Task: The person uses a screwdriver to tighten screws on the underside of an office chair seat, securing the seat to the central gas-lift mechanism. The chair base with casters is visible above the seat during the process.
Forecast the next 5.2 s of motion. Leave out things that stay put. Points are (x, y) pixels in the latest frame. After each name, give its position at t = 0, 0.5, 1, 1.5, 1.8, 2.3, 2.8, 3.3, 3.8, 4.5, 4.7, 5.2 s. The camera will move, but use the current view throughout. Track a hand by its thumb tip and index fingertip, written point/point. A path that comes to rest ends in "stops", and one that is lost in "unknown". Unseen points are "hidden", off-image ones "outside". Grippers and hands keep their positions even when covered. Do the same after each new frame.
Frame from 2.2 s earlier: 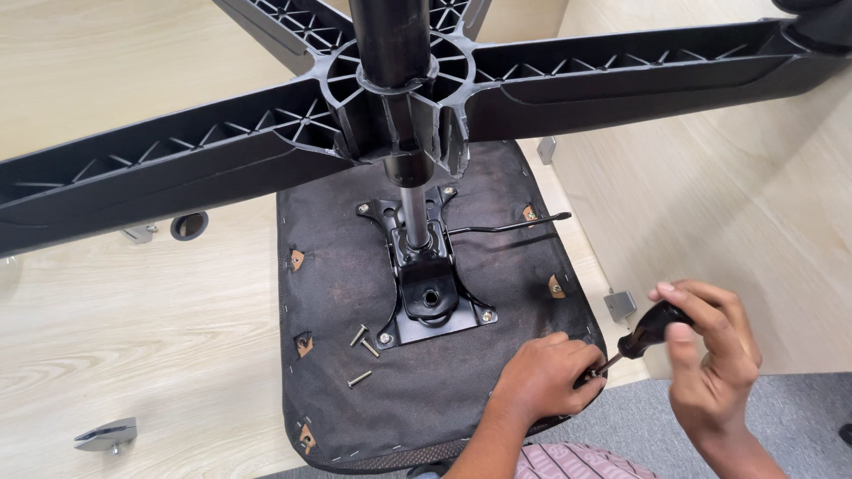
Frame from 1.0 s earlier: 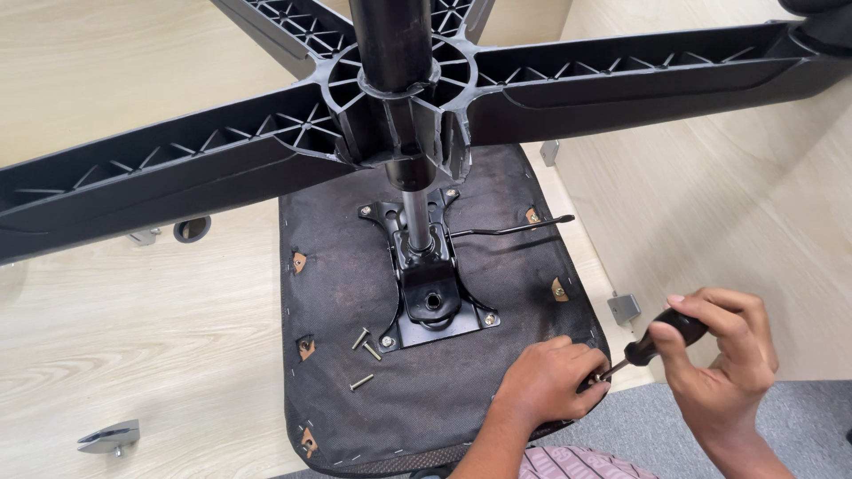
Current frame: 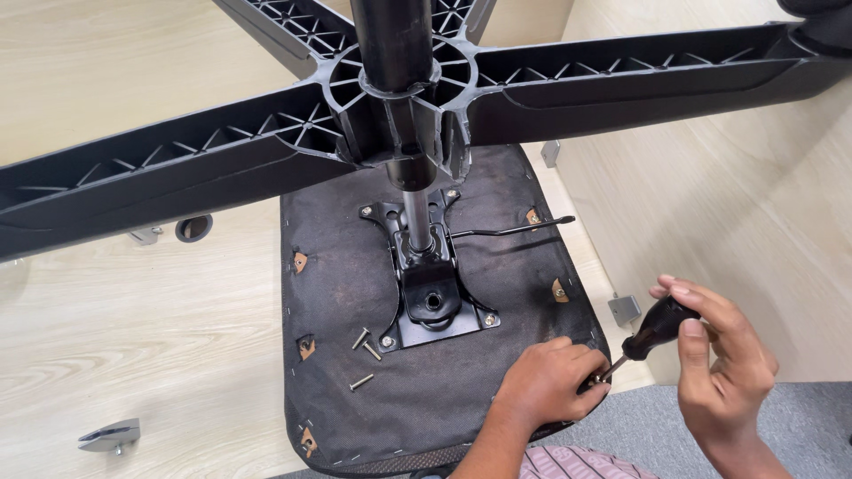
right hand: (680, 319)/(680, 297) (677, 318)/(681, 294) (669, 318)/(685, 295) (660, 312)/(676, 292) (681, 317)/(678, 292) (659, 317)/(676, 295) (656, 316)/(672, 296) (652, 322)/(682, 300) (678, 321)/(672, 297) (672, 319)/(669, 295) (666, 314)/(674, 291) (663, 315)/(669, 295)

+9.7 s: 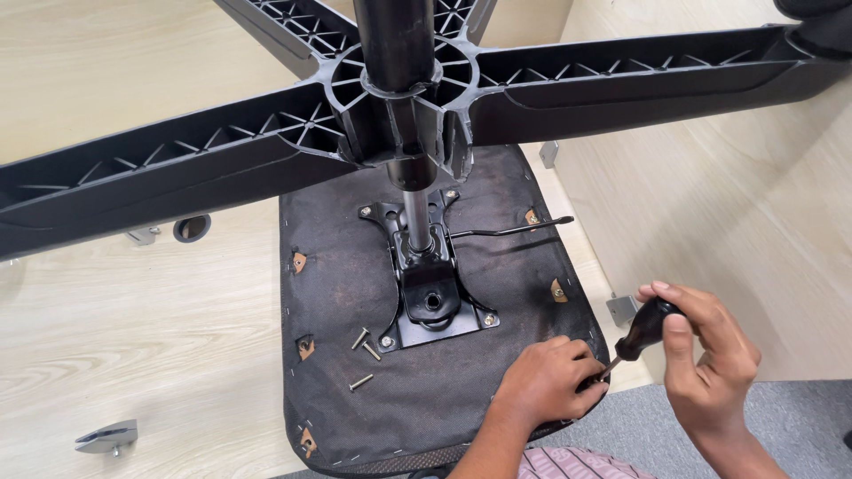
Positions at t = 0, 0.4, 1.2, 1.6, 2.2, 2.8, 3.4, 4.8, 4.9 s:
right hand: (664, 312)/(661, 291) (665, 318)/(668, 295) (690, 323)/(680, 300) (677, 318)/(678, 297) (656, 315)/(679, 298) (676, 320)/(672, 296) (664, 313)/(669, 292) (659, 313)/(675, 294) (675, 317)/(675, 295)

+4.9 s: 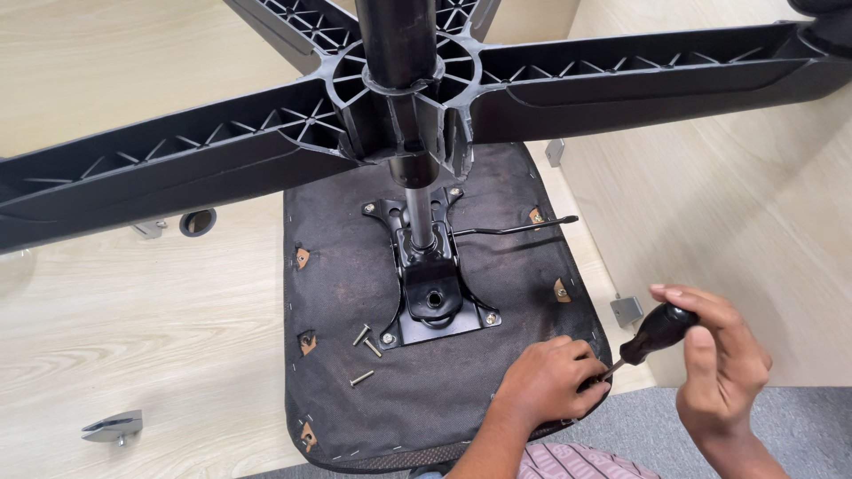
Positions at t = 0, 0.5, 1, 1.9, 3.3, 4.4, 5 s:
right hand: (679, 322)/(678, 300) (678, 327)/(683, 303) (673, 319)/(681, 297) (658, 309)/(679, 289) (677, 311)/(671, 291) (665, 310)/(677, 289) (668, 318)/(691, 301)

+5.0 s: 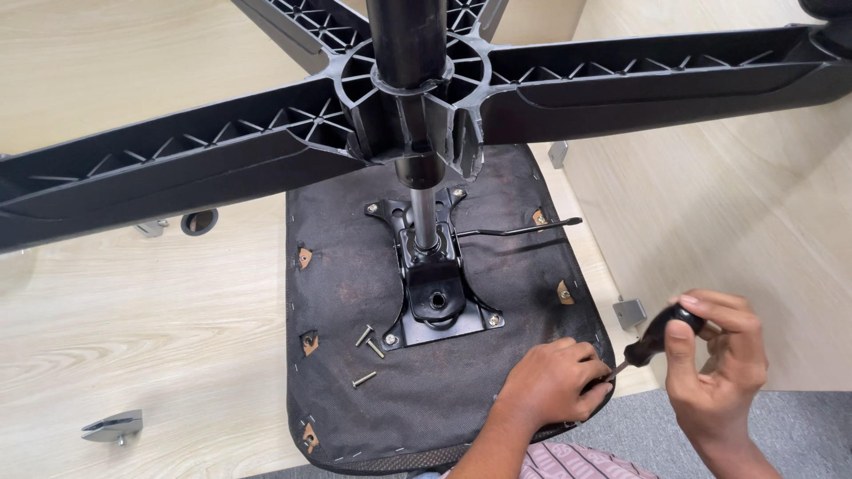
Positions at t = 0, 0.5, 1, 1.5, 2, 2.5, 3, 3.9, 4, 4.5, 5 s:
black-handled screwdriver: (648, 345) (648, 342) (649, 341) (645, 341) (650, 343) (644, 339) (645, 338) (616, 302) (607, 295) (515, 281) (445, 277)
left hand: (608, 389)/(604, 379) (607, 388)/(605, 378) (607, 388)/(605, 378) (605, 389)/(604, 377) (606, 388)/(605, 378) (610, 388)/(603, 379) (610, 388)/(604, 379) (577, 363)/(582, 345) (545, 345)/(553, 337) (381, 342)/(373, 325) (371, 331)/(367, 325)
right hand: (673, 321)/(695, 305) (676, 317)/(684, 293) (681, 316)/(686, 288) (688, 318)/(686, 294) (688, 317)/(697, 299) (680, 313)/(666, 286) (666, 310)/(673, 287) (627, 258)/(628, 254) (624, 253)/(626, 248) (515, 267)/(522, 244) (438, 277)/(442, 248)

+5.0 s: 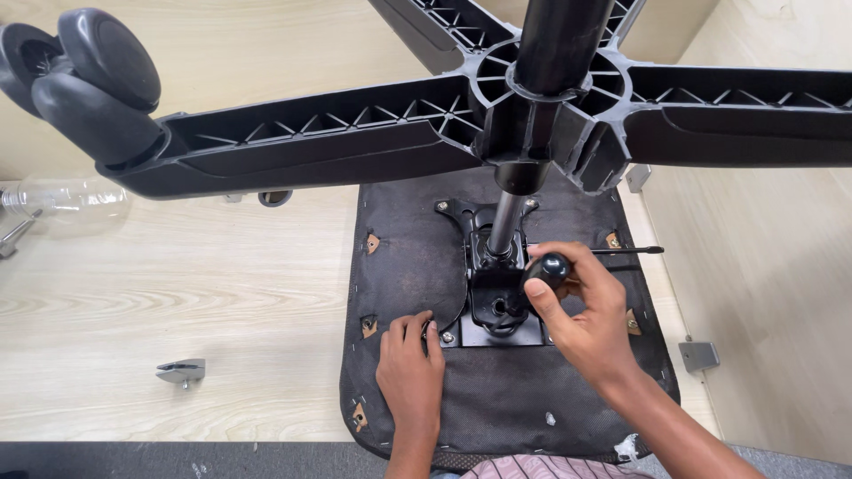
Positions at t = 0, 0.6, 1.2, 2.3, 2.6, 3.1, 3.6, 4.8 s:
black-handled screwdriver: (532, 283) (488, 265) (446, 234) (412, 208) (390, 205) (373, 198) (362, 202) (361, 202)
silver screw: hidden (421, 309) (378, 263) (371, 239) stops
left hand: (431, 325)/(426, 319) (416, 308)/(411, 306) (379, 268)/(374, 266) (369, 242)/(368, 241) (366, 240)/(367, 237) (371, 238)/(368, 236) (370, 238)/(367, 233) (369, 242)/(361, 234)
right hand: (527, 282)/(533, 254) (494, 262)/(503, 233) (439, 243)/(447, 221) (413, 197)/(422, 188) (392, 190)/(402, 192) (383, 175)/(381, 181) (371, 182)/(369, 185) (387, 178)/(398, 199)

